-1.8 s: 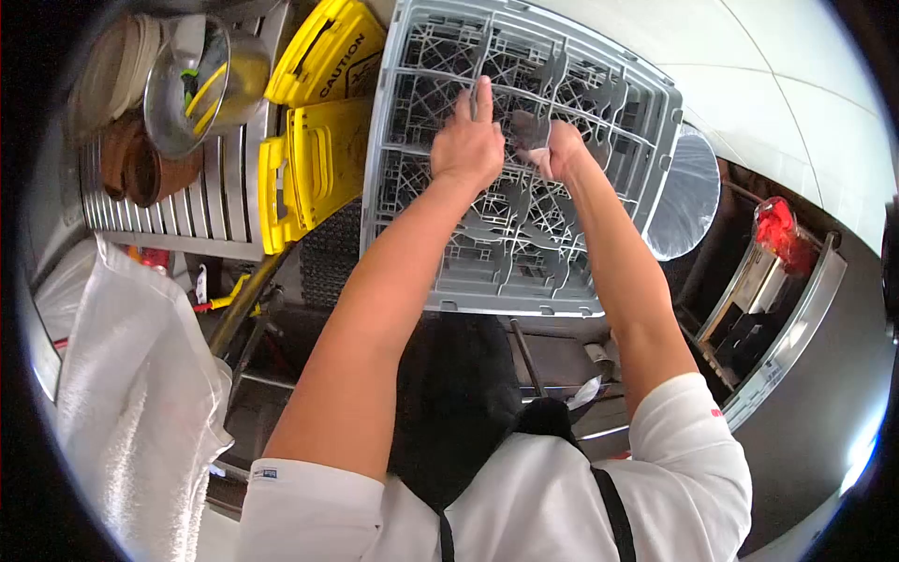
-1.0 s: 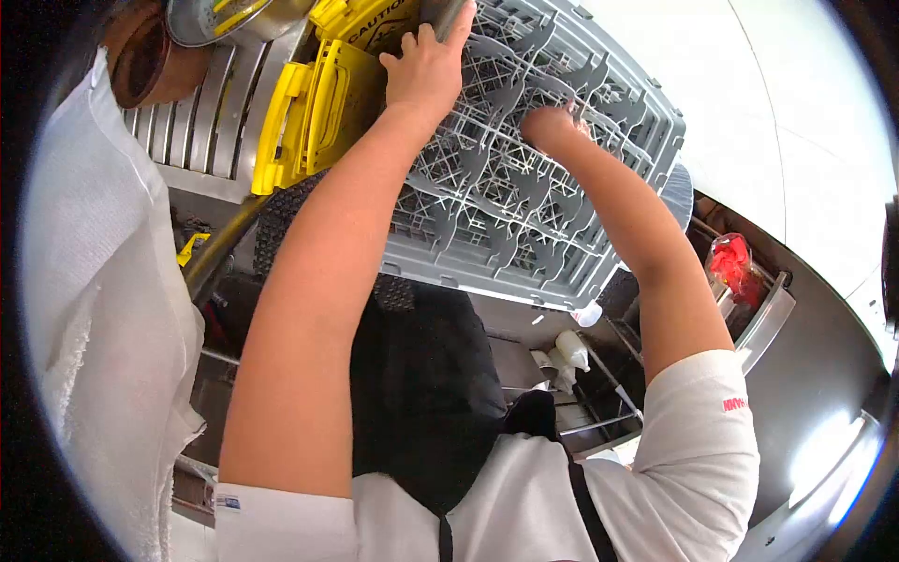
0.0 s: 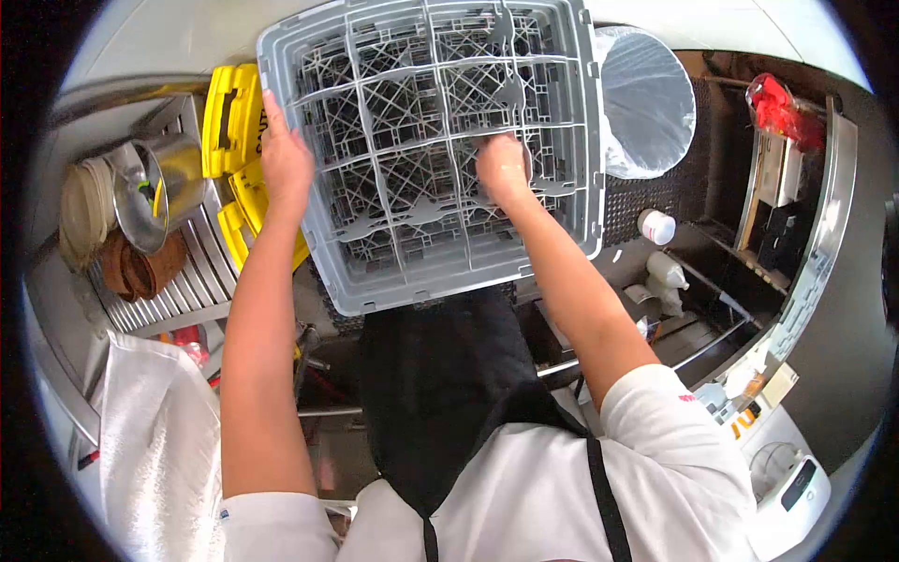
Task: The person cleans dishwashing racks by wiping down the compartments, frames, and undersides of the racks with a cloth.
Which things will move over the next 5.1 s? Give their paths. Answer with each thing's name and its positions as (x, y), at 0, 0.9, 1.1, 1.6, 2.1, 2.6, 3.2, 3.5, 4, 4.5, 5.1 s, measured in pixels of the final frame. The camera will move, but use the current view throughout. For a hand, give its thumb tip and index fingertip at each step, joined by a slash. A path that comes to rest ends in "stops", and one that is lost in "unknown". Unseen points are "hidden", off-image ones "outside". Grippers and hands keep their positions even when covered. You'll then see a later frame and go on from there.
small pinkish-white cloth: (487, 148) (470, 144) (474, 135) (473, 140) (458, 178) (472, 163) (485, 139) (454, 183) (472, 162) (465, 174) (496, 191)
left hand: (291, 130)/(264, 91) (293, 130)/(266, 89) (295, 129)/(268, 89) (296, 128)/(270, 85) (291, 131)/(274, 88) (286, 138)/(278, 92) (287, 138)/(280, 92) stops
right hand: (488, 159)/(489, 151) (458, 145)/(483, 124) (457, 145)/(483, 125) (473, 127)/(473, 128) (457, 176)/(471, 158) (475, 165)/(479, 151) (475, 156)/(471, 139) (467, 178)/(469, 173) (467, 170)/(481, 168) (475, 172)/(478, 167) (477, 205)/(487, 188)

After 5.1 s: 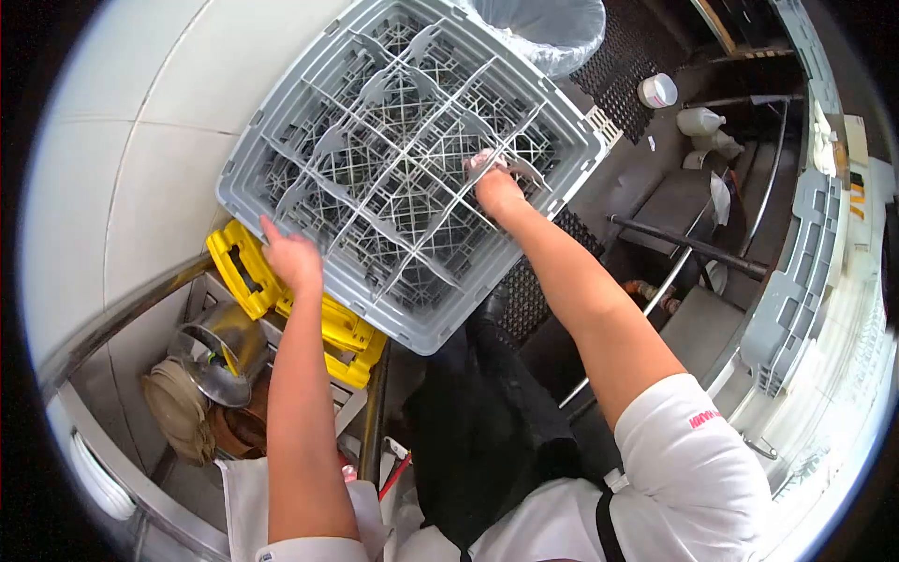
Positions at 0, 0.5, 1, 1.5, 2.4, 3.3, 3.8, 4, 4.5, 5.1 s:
small pinkish-white cloth: (485, 163) (489, 171) (483, 162) (486, 169) (475, 215) (466, 218) (471, 215) (512, 211) (522, 163) (507, 181)
right hand: (480, 186)/(477, 167) (475, 183)/(475, 164) (482, 190)/(477, 169) (479, 194)/(482, 179) (462, 204)/(462, 216) (449, 200)/(449, 207) (464, 213)/(477, 214) (504, 208)/(517, 206) (516, 161)/(529, 157) (511, 182)/(509, 175)

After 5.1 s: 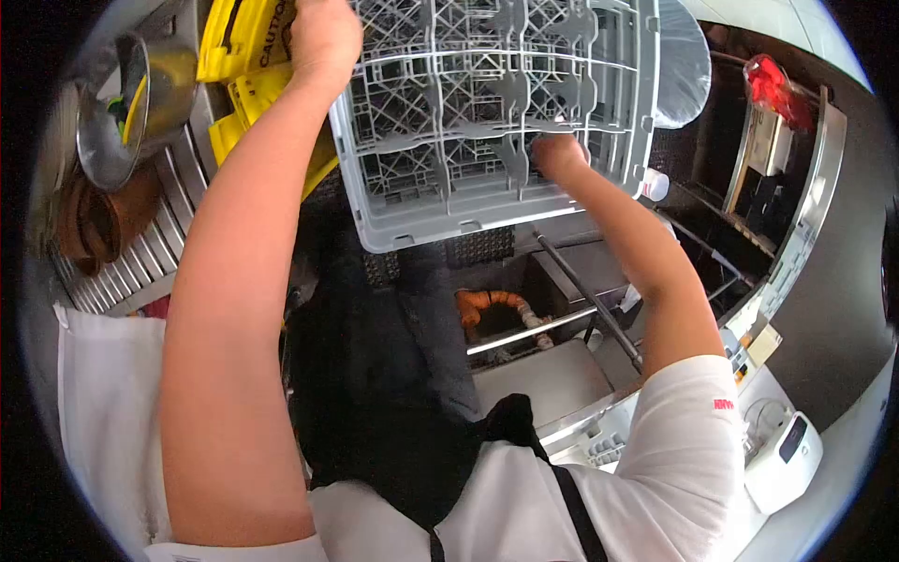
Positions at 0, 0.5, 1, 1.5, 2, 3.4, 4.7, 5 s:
small pinkish-white cloth: (538, 149) (540, 162) (615, 101) (598, 96) (589, 102) (579, 84) (602, 112) (564, 100)
right hand: (542, 153)/(542, 146) (558, 169)/(546, 165) (605, 118)/(605, 109) (592, 106)/(598, 95) (590, 91)/(595, 97) (582, 72)/(582, 78) (590, 104)/(607, 108) (557, 118)/(562, 99)

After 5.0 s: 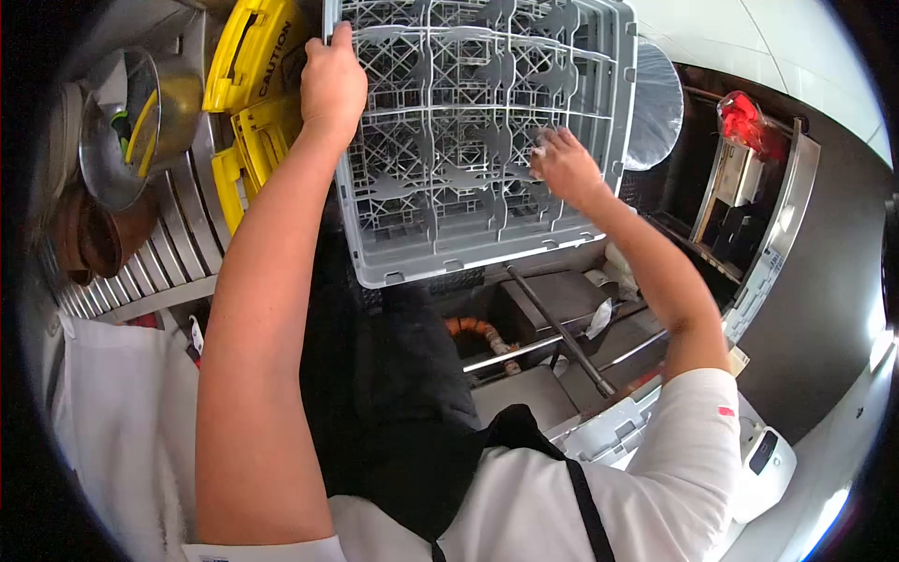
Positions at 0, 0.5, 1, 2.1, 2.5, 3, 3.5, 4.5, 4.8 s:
small pinkish-white cloth: (539, 153) (523, 152) (546, 195) (498, 135) (498, 131) (501, 129) (499, 144) (496, 144) (492, 152)
left hand: (339, 58)/(343, 24) (339, 55)/(342, 26) (530, 172)/(517, 97) (500, 158)/(511, 141) (514, 161)/(514, 139) (531, 153)/(528, 132) (515, 160)/(512, 148) (497, 153)/(508, 140) (498, 153)/(504, 132)
right hand: (532, 169)/(538, 152) (527, 156)/(534, 154) (556, 163)/(547, 163) (554, 120)/(564, 138) (553, 118)/(564, 137) (555, 121)/(566, 138) (555, 126)/(562, 141) (560, 129)/(556, 143) (563, 135)/(555, 144)

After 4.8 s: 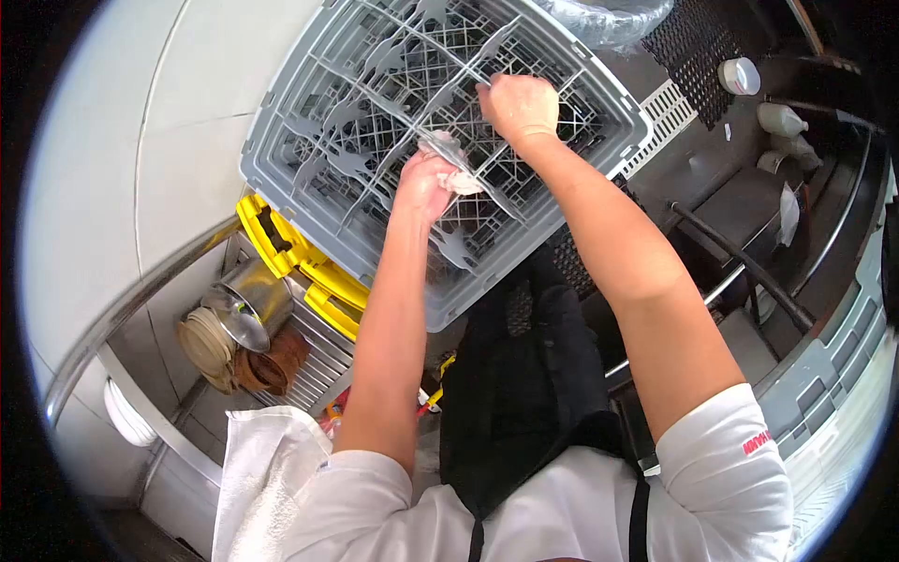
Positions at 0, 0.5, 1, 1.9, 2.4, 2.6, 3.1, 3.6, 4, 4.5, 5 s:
small pinkish-white cloth: (451, 163) (458, 112) (446, 160) (446, 157) (448, 161) (428, 167) (450, 149) (432, 135) (425, 98) (428, 88) (401, 101)
left hand: (451, 162)/(451, 135) (465, 144)/(476, 117) (461, 173)/(446, 169) (461, 163)/(446, 165) (458, 162)/(450, 164) (457, 161)/(457, 167) (442, 159)/(474, 154) (413, 143)/(451, 125) (425, 141)/(444, 119) (435, 116)/(459, 99) (435, 134)/(426, 124)
right hand: (487, 88)/(501, 98) (492, 95)/(494, 98) (549, 158)/(576, 126) (553, 147)/(578, 147) (549, 148)/(577, 152) (553, 144)/(579, 149) (552, 145)/(574, 151) (555, 146)/(576, 154) (552, 150)/(570, 157) stops

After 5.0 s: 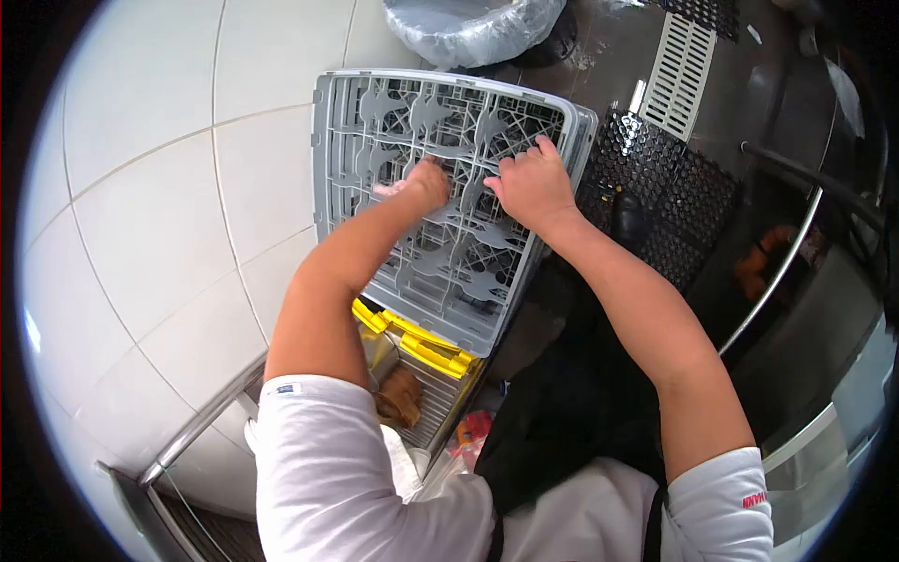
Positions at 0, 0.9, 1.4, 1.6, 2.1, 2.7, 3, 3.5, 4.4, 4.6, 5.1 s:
small pinkish-white cloth: (395, 187) (397, 198) (420, 190) (418, 185) (425, 180) (406, 170) (338, 206) (406, 171) (329, 201) (378, 179) (395, 188)
left hand: (430, 200)/(426, 193) (402, 226)/(413, 205) (419, 155)/(427, 164) (423, 151)/(430, 158) (419, 148)/(422, 156) (410, 186)/(408, 175) (344, 205)/(343, 202) (402, 175)/(409, 177) (338, 256)/(317, 265) (370, 237)/(346, 243) (371, 240)/(347, 240)
right hand: (488, 185)/(512, 176) (494, 181)/(513, 175) (487, 182)/(508, 178) (483, 182)/(509, 179) (479, 184)/(507, 178) (488, 181)/(517, 174) (487, 182)/(516, 175) (493, 181)/(521, 169) (327, 215)/(329, 190) (386, 200)/(394, 179) (387, 196)/(395, 191)

